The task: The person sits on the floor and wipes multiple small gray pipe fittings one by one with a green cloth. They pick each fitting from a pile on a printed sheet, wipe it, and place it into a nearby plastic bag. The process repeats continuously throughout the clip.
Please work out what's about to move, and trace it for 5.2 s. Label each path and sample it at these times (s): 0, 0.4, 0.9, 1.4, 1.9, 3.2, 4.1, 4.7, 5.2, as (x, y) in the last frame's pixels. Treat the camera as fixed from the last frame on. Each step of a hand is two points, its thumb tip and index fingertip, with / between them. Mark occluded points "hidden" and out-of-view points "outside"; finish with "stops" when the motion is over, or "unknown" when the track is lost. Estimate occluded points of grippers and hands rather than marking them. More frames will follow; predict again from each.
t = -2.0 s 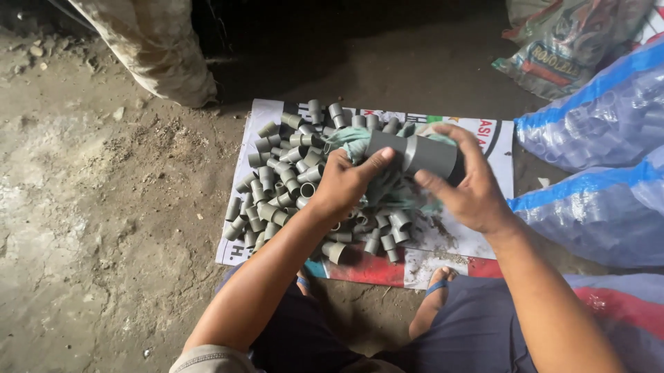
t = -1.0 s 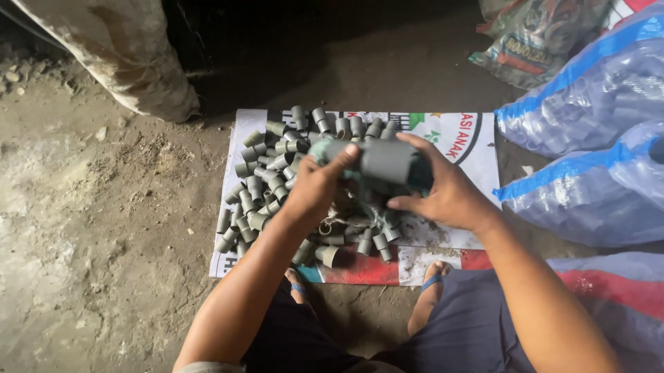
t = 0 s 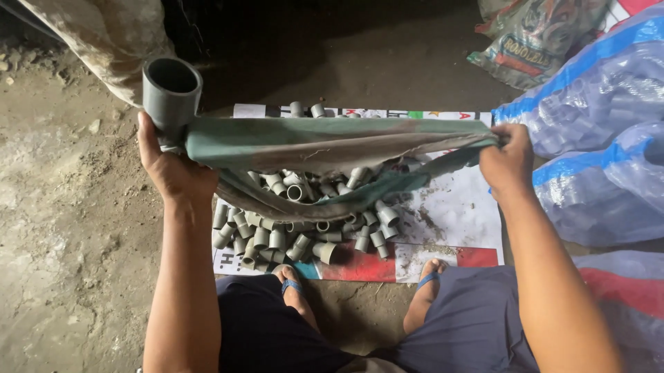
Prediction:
green cloth: (337, 147) (383, 146) (387, 183) (409, 154) (422, 157) (412, 168) (403, 170) (406, 160) (411, 164)
large dark gray pipe reducer: (171, 98) (278, 108) (365, 159) (377, 151) (385, 157) (375, 152) (374, 155) (368, 149) (386, 154)
left hand: (134, 114)/(170, 107) (246, 111)/(262, 109) (357, 151)/(364, 163) (388, 161)/(383, 169) (381, 167)/(382, 184) (374, 151)/(373, 166) (380, 157)/(378, 172) (362, 157)/(364, 165) (383, 173)/(370, 170)
right hand: (488, 135)/(490, 129) (500, 125)/(490, 138) (457, 152)/(451, 162) (436, 146)/(433, 156) (448, 146)/(446, 156) (433, 147)/(435, 156) (422, 155)/(427, 164) stops

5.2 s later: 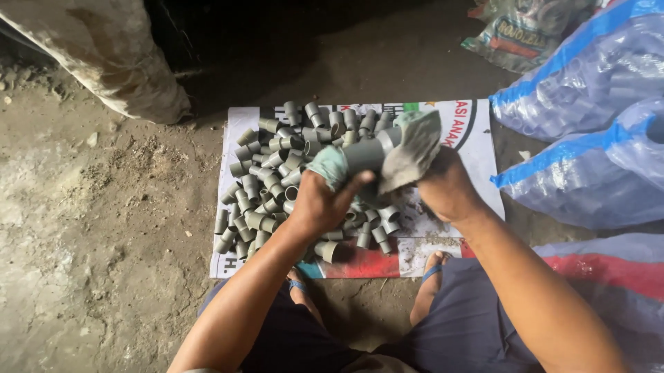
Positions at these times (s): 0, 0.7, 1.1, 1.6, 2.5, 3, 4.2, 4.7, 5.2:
green cloth: (399, 161) (383, 161) (400, 150) (390, 173) (374, 176) (382, 210) (360, 196) (377, 197) (401, 146)
large dark gray pipe reducer: (373, 152) (316, 129) (315, 153) (363, 177) (343, 163) (379, 162) (380, 149) (370, 171) (351, 177)
left hand: (371, 171)/(358, 169) (288, 116)/(300, 132) (278, 117)/(298, 148) (339, 149)/(341, 179) (316, 139)/(329, 155) (369, 181)/(369, 180) (365, 167)/(349, 161) (344, 149)/(348, 156) (329, 139)/(331, 150)
right hand: (406, 150)/(414, 160) (409, 149)/(416, 163) (400, 161)/(417, 175) (368, 211)/(396, 225) (369, 202)/(380, 200) (410, 150)/(402, 167) (367, 184)/(389, 160) (355, 186)/(381, 154) (372, 179)/(381, 178)

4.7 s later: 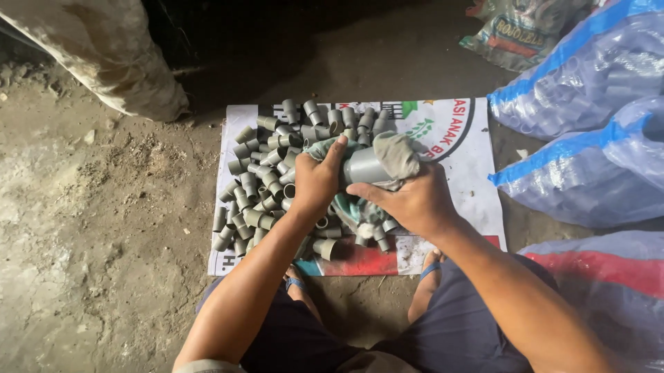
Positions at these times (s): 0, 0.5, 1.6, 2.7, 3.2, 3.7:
green cloth: (376, 192) (399, 140) (332, 183) (314, 169) (312, 170) (286, 132)
large dark gray pipe reducer: (368, 166) (350, 171) (413, 148) hidden hidden hidden
left hand: (342, 144)/(346, 151) (328, 134)/(330, 146) (319, 149)/(308, 175) (283, 151)/(288, 138) (276, 168)/(286, 154) (278, 149)/(271, 165)
right hand: (353, 180)/(379, 148) (371, 173)/(380, 172) (384, 163)/(412, 119) unknown

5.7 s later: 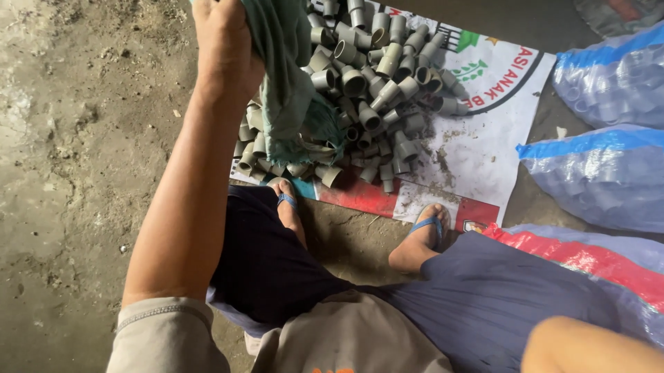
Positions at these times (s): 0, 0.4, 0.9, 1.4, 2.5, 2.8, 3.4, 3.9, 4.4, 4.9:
green cloth: (288, 83) (278, 51) (284, 21) (303, 48) (419, 146) (433, 111) (462, 98) (460, 84) (460, 98) (464, 98)
gray pipe reducer: (405, 148) (405, 148) (406, 143) (433, 86) (561, 86) (568, 16) outside (499, 7) (521, 16) outside
left hand: (253, 4)/outside outside outside (309, 35)/(315, 36) (479, 130)/(477, 123) (485, 32)/(464, 65) (425, 6)/(420, 33) (488, 67)/(452, 102) (447, 9)/(441, 43) outside/(417, 3)

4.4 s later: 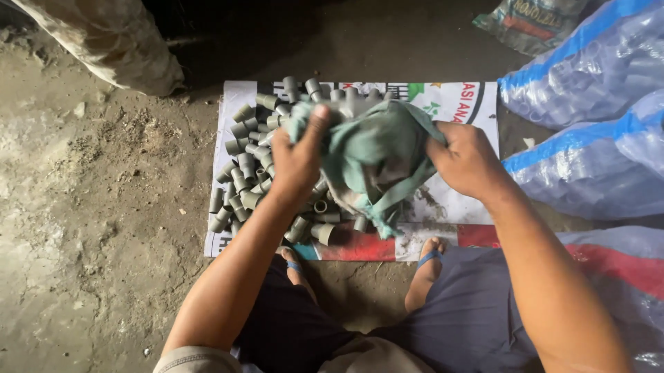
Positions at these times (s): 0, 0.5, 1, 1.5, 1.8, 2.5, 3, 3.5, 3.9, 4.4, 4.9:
green cloth: (373, 155) (372, 156) (382, 160) (405, 175) (407, 186) (406, 170) (367, 175) (400, 195) (397, 164) (452, 140) (378, 158)
gray pipe reducer: (353, 109) (330, 100) (345, 113) (404, 132) (411, 140) (424, 115) (405, 102) (377, 131) (422, 183) (423, 178) (366, 167)
left hand: (327, 105)/(336, 125) (293, 94)/(310, 104) (317, 99)/(333, 117) (388, 195)/(377, 197) (372, 197)/(359, 201) (284, 101)/(291, 124) (404, 121)/(412, 139) (369, 140)/(385, 153) (414, 165)/(433, 194) (408, 168)/(420, 176) (350, 147)/(369, 152)
right hand: (426, 142)/(430, 155) (448, 107)/(436, 109) (438, 111)/(420, 94) (428, 129)/(430, 124) (419, 125)/(432, 132) (451, 117)/(462, 133) (428, 123)/(415, 100) (436, 146)/(423, 159) (418, 162)/(432, 131) (450, 127)/(446, 136) (367, 175)/(376, 163)

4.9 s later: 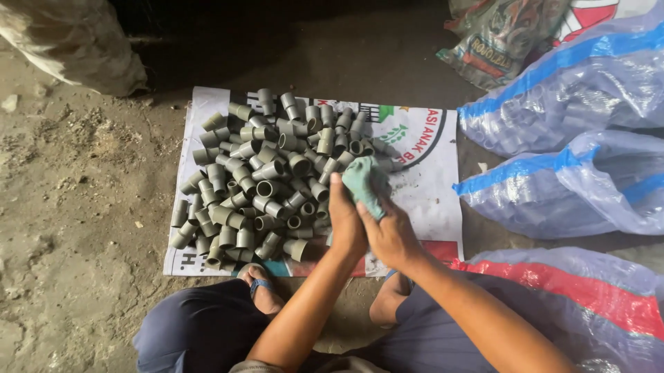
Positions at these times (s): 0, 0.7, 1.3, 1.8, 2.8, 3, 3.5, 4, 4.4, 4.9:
green cloth: (366, 184) (378, 221) (365, 196) (394, 208) (382, 252) (387, 201) (371, 210) (382, 239) (390, 223) (380, 221)
gray pipe reducer: (353, 192) (356, 194) (360, 196) (363, 198) (371, 219) (369, 181) (350, 209) (337, 211) (353, 207) (375, 218)
left hand: (337, 172)/(353, 175) (366, 177)/(360, 168) (339, 177)/(368, 167) (393, 195)/(368, 159) (361, 225)/(369, 200) (350, 192)/(342, 144) (349, 185)/(337, 189) (361, 203)/(354, 206) (363, 207)/(362, 195) (373, 237)/(376, 206)
right hand: (357, 201)/(362, 188) (363, 197)/(359, 208) (359, 202)/(363, 169) (396, 186)/(408, 210) (379, 246)/(396, 242) (393, 217)/(394, 219) (365, 247)/(379, 256) (377, 220)/(380, 237) (419, 191)/(422, 190) (382, 237)/(384, 233)

